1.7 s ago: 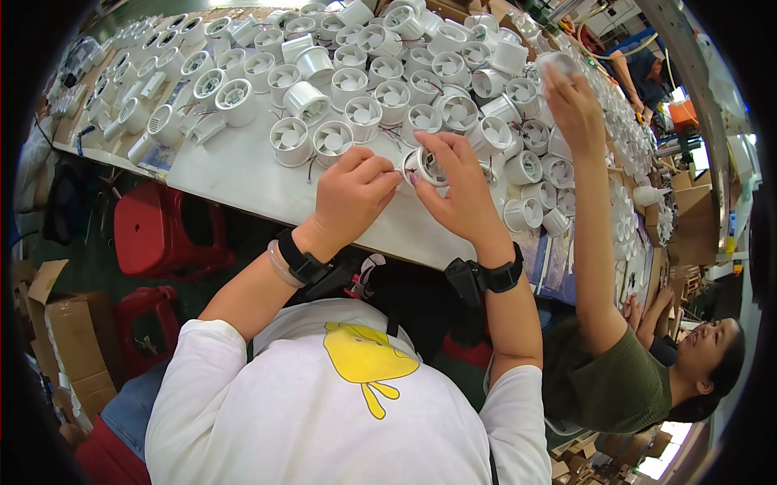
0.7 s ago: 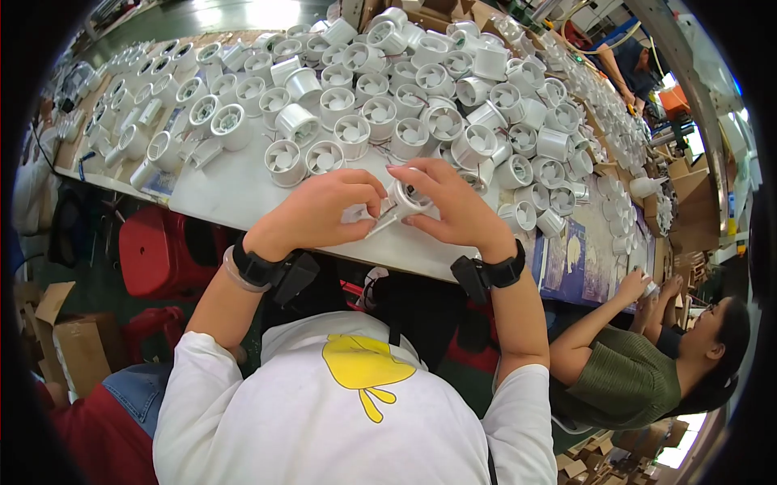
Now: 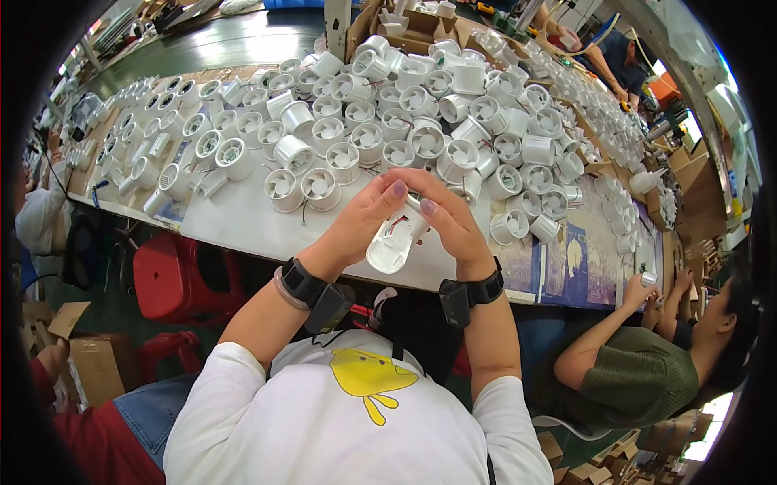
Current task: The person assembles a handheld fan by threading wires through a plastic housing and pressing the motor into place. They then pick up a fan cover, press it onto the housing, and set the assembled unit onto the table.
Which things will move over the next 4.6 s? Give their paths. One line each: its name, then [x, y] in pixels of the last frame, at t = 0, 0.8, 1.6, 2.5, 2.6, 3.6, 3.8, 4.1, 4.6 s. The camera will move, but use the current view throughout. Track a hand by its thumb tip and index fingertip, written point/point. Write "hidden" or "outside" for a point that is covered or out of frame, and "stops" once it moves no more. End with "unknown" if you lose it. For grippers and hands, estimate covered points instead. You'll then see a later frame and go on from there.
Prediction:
white handheld fan housing with wired motor: [398, 228] [389, 213] [384, 214] [383, 211] [384, 211] [382, 231] [384, 227] [390, 228] [394, 237]
left hand: [398, 181]/[417, 181] [383, 176]/[397, 164] [372, 166]/[398, 162] [375, 176]/[388, 168] [383, 215]/[392, 170] [392, 256]/[390, 196] [399, 254]/[398, 193] [398, 265]/[393, 181] [410, 271]/[390, 170]
right hand: [423, 208]/[394, 176] [400, 221]/[393, 206] [409, 226]/[402, 215] [403, 208]/[402, 198] [408, 208]/[408, 198] [408, 204]/[400, 208] [411, 200]/[403, 204] [425, 189]/[403, 195] [408, 201]/[389, 197]

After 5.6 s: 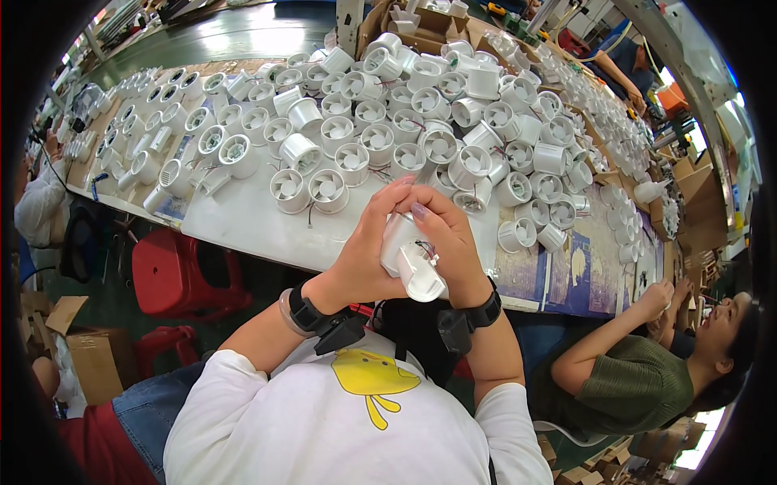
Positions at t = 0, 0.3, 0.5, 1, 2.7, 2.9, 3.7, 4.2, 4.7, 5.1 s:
white handheld fan housing with wired motor: [407, 250] [406, 246] [403, 243] [400, 234] [396, 256] [398, 257] [389, 254] [395, 238] [404, 243] [404, 241]
left hand: [424, 270]/[407, 184] [423, 265]/[407, 182] [417, 260]/[406, 186] [416, 249]/[406, 193] [408, 270]/[408, 229] [409, 269]/[409, 226] [407, 270]/[402, 219] [409, 267]/[405, 197] [423, 260]/[395, 175] [422, 254]/[395, 176]
right hand: [417, 213]/[400, 207] [424, 213]/[409, 202] [449, 230]/[436, 214] [423, 240]/[430, 231] [417, 247]/[426, 249] [417, 241]/[425, 247] [407, 225]/[417, 241] [438, 202]/[423, 197] [413, 208]/[399, 209] [410, 204]/[397, 202]

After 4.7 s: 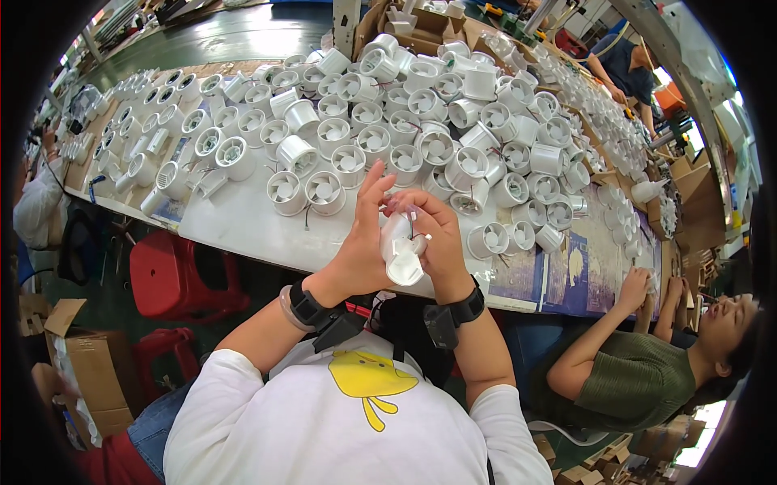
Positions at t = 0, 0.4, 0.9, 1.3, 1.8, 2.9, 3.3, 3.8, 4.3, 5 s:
left hand: [421, 262]/[392, 177] [419, 256]/[391, 178] [414, 254]/[385, 181] [419, 262]/[393, 184] [420, 261]/[400, 184] [413, 252]/[400, 209] [405, 259]/[397, 211] [405, 257]/[391, 208] [406, 252]/[392, 206] [410, 264]/[391, 195]

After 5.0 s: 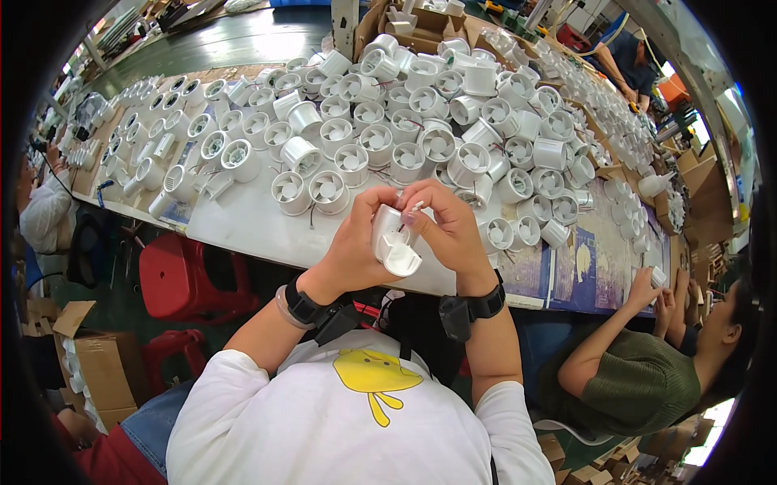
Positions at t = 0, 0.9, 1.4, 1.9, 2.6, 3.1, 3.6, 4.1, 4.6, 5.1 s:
white handheld fan housing with wired motor: [393, 238] [391, 220] [395, 201] [397, 200] [423, 199] [416, 208] [411, 210] [436, 195] [409, 204] [403, 219]
left hand: [412, 260]/[391, 192] [419, 233]/[395, 190] [395, 195]/[396, 165] [405, 194]/[400, 162] [410, 191]/[413, 161] [402, 197]/[404, 175] [404, 198]/[395, 178] [424, 226]/[413, 175] [414, 247]/[410, 180] [400, 214]/[399, 190]
right hand: [404, 220]/[406, 216] [423, 205]/[413, 181] [422, 199]/[418, 174] [432, 190]/[424, 171] [463, 169]/[441, 155] [455, 180]/[426, 153] [391, 225]/[423, 167] [467, 194]/[446, 152] [416, 207]/[424, 162] [432, 202]/[423, 178]

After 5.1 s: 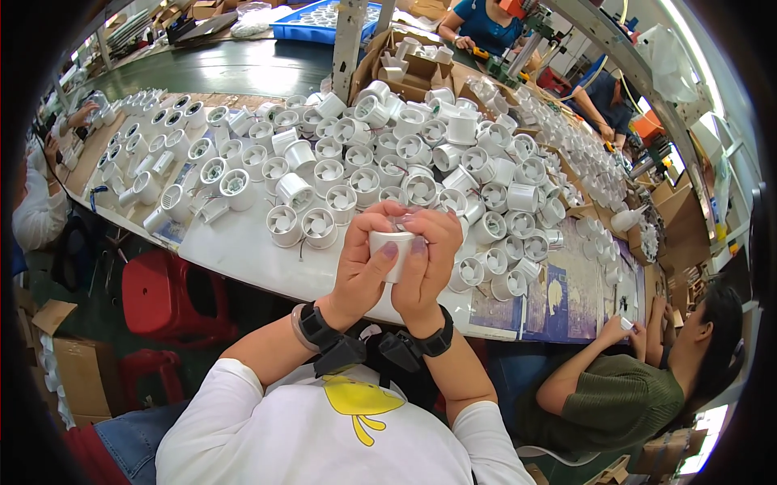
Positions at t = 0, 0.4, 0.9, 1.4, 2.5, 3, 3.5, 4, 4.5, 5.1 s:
white handheld fan housing with wired motor: [391, 255] [398, 244] [400, 228] [412, 234] [401, 234] [435, 237] [388, 260] [350, 276] [127, 149] [136, 129]
left hand: [389, 250]/[389, 229] [401, 250]/[396, 214] [402, 256]/[395, 203] [403, 241]/[395, 196] [414, 250]/[407, 199] [408, 299]/[405, 201] [401, 285]/[401, 243] [376, 287]/[378, 255] [159, 172]/[160, 157] [148, 138]/[150, 142]
right hand: [418, 240]/[411, 220] [429, 234]/[420, 215] [397, 233]/[415, 203] [428, 229]/[431, 200] [425, 231]/[420, 213] [431, 264]/[437, 215] [406, 261]/[412, 228] [384, 276]/[392, 245] [418, 296]/[417, 278] [417, 291]/[416, 277]

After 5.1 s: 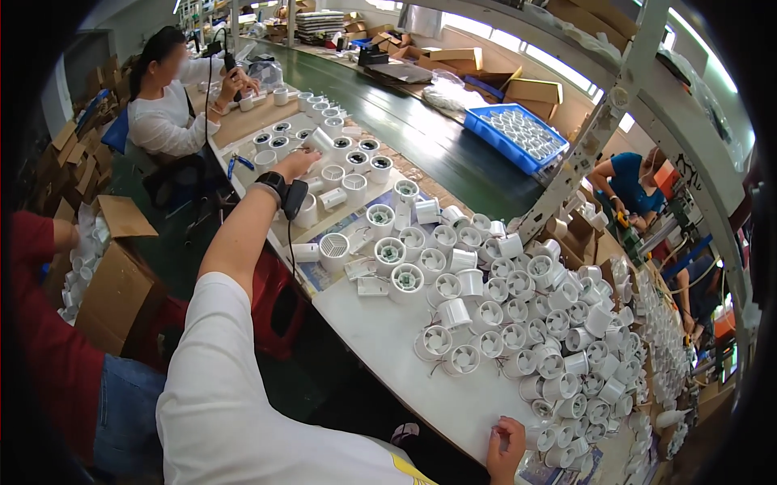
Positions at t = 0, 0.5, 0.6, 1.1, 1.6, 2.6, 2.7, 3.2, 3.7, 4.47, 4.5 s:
white handheld fan housing with wired motor: [319, 142] [316, 155] [316, 162] [315, 168] [315, 180] stops
white fan housing with grille and handle: [333, 250] [333, 250] [333, 250] [333, 250] [333, 250] [422, 372] [415, 366] [395, 308] [413, 318] stops
round white fan motor module with wires: [433, 343] [433, 343] [433, 343] [433, 343] [433, 343] [433, 343] [433, 343] [455, 313] hidden hidden hidden
left hand: [321, 154]/[319, 157] [316, 170]/[305, 164] [316, 170]/[305, 166] [324, 181]/[309, 174] [331, 252]/[332, 225] [392, 377]/[415, 346] [391, 381]/[414, 353] [384, 331]/[386, 298] [387, 294]/[383, 268] [336, 202]/[321, 181] [336, 202]/[322, 181]
right hand: [496, 434]/[502, 423] [494, 433]/[499, 425] [494, 431]/[499, 424] [496, 431]/[499, 423] [495, 430]/[498, 422] [476, 424]/[481, 410] [465, 422]/[470, 406] [423, 340]/[424, 316] [452, 352]/[448, 328] stops

